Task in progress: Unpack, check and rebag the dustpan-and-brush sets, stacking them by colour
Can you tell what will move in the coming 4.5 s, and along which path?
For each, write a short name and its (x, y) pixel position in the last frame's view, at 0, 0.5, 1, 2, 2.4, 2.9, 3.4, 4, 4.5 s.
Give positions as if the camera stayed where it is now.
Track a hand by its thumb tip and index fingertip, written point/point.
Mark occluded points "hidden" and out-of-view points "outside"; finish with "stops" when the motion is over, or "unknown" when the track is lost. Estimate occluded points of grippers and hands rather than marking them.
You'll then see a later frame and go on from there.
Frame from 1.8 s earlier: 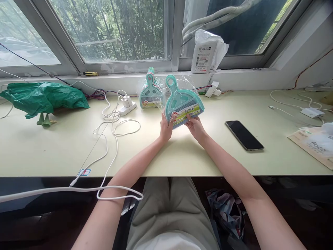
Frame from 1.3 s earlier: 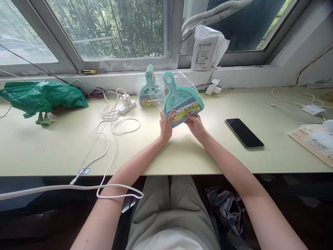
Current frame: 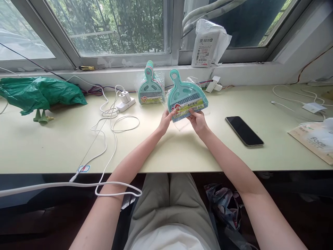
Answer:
bagged teal dustpan-and-brush set: (186, 98) (185, 98) (185, 98) (185, 99) (185, 98) (184, 98) (183, 100) (170, 106) (174, 111)
left hand: (176, 109)/(177, 106) (174, 109)/(174, 105) (175, 108)/(174, 104) (176, 109)/(174, 105) (178, 110)/(175, 105) (177, 110)/(174, 105) (176, 110)/(173, 105) (161, 112)/(161, 109) (169, 116)/(170, 114)
right hand: (189, 108)/(190, 104) (189, 109)/(188, 105) (190, 109)/(189, 104) (187, 110)/(187, 106) (187, 110)/(187, 106) (186, 110)/(187, 106) (191, 105)/(188, 106) (192, 114)/(190, 102) (188, 112)/(185, 113)

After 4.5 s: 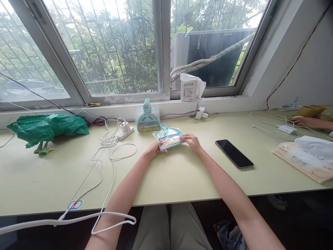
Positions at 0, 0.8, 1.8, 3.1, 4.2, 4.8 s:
bagged teal dustpan-and-brush set: (170, 138) (175, 136) (173, 134) (181, 115) (178, 111) (177, 112)
teal dustpan: (148, 120) (148, 120) (148, 120) (148, 120) (155, 127) (157, 128)
teal hand brush with blue bristles: (148, 119) (148, 119) (148, 119) (148, 119) (154, 125) (156, 125)
colourful paper label card: (149, 128) (149, 128) (149, 128) (149, 128) (156, 133) (158, 134)
clear plastic bag: (148, 118) (148, 118) (148, 118) (148, 118) (154, 125) (156, 126)
left hand: (165, 142)/(166, 141) (169, 139)/(163, 133) (165, 141)/(163, 138) (143, 131)/(137, 127) (147, 126)/(147, 128) (149, 126)/(149, 129)
right hand: (182, 138)/(179, 138) (185, 139)/(184, 136) (180, 140)/(182, 135) (186, 120)/(189, 119) (182, 116)/(185, 116) (182, 117)/(188, 116)

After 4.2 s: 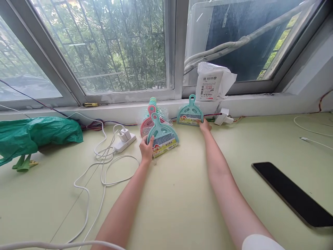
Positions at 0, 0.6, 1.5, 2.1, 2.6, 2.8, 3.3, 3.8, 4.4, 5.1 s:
teal dustpan: (162, 138) (165, 139) (170, 145) (171, 151) (178, 157) (181, 156) (181, 158) (177, 165) (187, 153) (176, 155)
teal hand brush with blue bristles: (161, 135) (164, 135) (169, 142) (169, 150) (176, 157) (179, 157) (178, 159) (174, 166) (184, 153) (175, 155)
colourful paper label card: (165, 147) (168, 148) (173, 156) (179, 163) (191, 166) (192, 165) (193, 164) (190, 172) (200, 162) (220, 151)
clear plastic bag: (162, 135) (164, 136) (169, 147) (169, 163) (177, 172) (180, 172) (177, 179) (165, 193) (113, 215) outside
left hand: (153, 136)/(153, 138) (155, 136)/(155, 139) (162, 144)/(162, 142) (161, 160)/(163, 152) (168, 165)/(172, 161) (164, 155)/(168, 155) (152, 147)/(151, 142) (154, 151)/(152, 150) (127, 151)/(119, 142) (161, 149)/(164, 147)
right hand: (197, 119)/(200, 119) (197, 120)/(204, 119) (191, 144)/(188, 144) (187, 157)/(185, 158) (189, 158)/(193, 151) (190, 157)/(193, 151) (191, 158)/(192, 151) (187, 164)/(186, 154) (198, 154)/(199, 148) (223, 148)/(214, 146)

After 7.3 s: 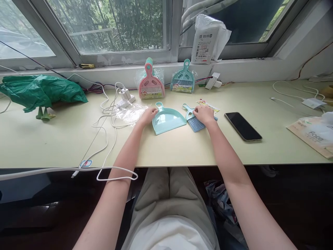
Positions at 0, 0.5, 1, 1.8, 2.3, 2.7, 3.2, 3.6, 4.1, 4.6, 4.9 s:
teal dustpan: (168, 120) (168, 120) (169, 120) (169, 121) (170, 121) (172, 119) (185, 117) stops
teal hand brush with blue bristles: (194, 119) (193, 119) (192, 118) (192, 118) (194, 117) (185, 119) (184, 116) stops
left hand: (158, 111)/(158, 114) (157, 110)/(153, 115) (158, 109)/(156, 116) (156, 111)/(154, 115) (158, 113)/(153, 117) (163, 114)/(158, 119) (176, 119)/(175, 119) (168, 119)/(171, 116) (168, 118)/(171, 118) stops
right hand: (195, 111)/(194, 113) (191, 114)/(194, 113) (188, 113)/(190, 113) (188, 114)/(190, 113) (192, 110)/(194, 109) (183, 112)/(185, 112) (179, 116)/(179, 115) stops

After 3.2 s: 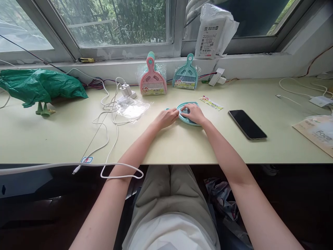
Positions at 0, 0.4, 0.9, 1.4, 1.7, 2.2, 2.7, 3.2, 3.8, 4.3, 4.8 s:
teal dustpan: (188, 114) (187, 114) (187, 114) (188, 114) (188, 114) (187, 114) (187, 114) (185, 120) (186, 116) (175, 108) (173, 109)
teal hand brush with blue bristles: (187, 113) (186, 114) (186, 114) (186, 113) (186, 113) (185, 113) (186, 113) (185, 120) (183, 115) (173, 107) (172, 107)
colourful paper label card: (212, 103) (212, 103) (212, 103) (212, 103) (212, 103) (212, 103) (212, 103) (212, 103) (212, 103) (210, 103) (198, 108)
left hand: (178, 117)/(177, 117) (170, 116)/(173, 113) (170, 115)/(173, 116) (171, 116)/(174, 115) (170, 115)/(175, 115) (170, 116)/(174, 114) (170, 116)/(173, 116) (169, 111)/(173, 112) (181, 117)/(178, 105) (167, 109)/(167, 103) (166, 109)/(167, 103)
right hand: (182, 114)/(182, 112) (179, 115)/(180, 113) (180, 115)/(180, 113) (181, 115)/(181, 113) (182, 114)/(181, 113) (180, 114)/(179, 113) (180, 115)/(180, 113) (178, 115)/(180, 115) (180, 109)/(183, 109) (204, 104)/(208, 101) (203, 109)/(205, 105)

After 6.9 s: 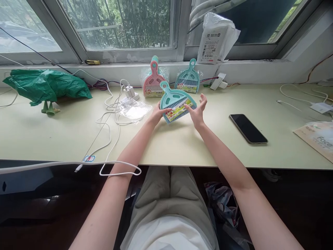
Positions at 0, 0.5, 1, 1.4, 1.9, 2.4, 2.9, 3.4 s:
teal dustpan: (176, 104) (177, 104) (177, 104) (178, 105) (176, 109) (174, 113) (181, 106) (179, 106)
teal hand brush with blue bristles: (175, 101) (175, 100) (175, 100) (176, 103) (174, 106) (170, 111) (179, 104) (176, 103)
colourful paper label card: (178, 110) (180, 108) (179, 108) (181, 109) (179, 111) (177, 114) (185, 107) (183, 109)
clear plastic bag: (135, 110) (135, 110) (135, 110) (135, 116) (150, 103) (154, 95) (156, 96) (158, 92)
left hand: (172, 110)/(169, 102) (172, 108)/(168, 101) (163, 99)/(164, 103) (152, 111)/(152, 111) (156, 113)/(158, 112) (156, 109)/(162, 103) (153, 108)/(159, 105) (164, 105)/(164, 102)
right hand: (186, 103)/(197, 94) (182, 107)/(180, 107) (181, 108)/(180, 108) (182, 108)/(181, 108) (181, 110)/(180, 110) (178, 113)/(177, 112) (186, 108)/(184, 108) (183, 109)/(182, 108)

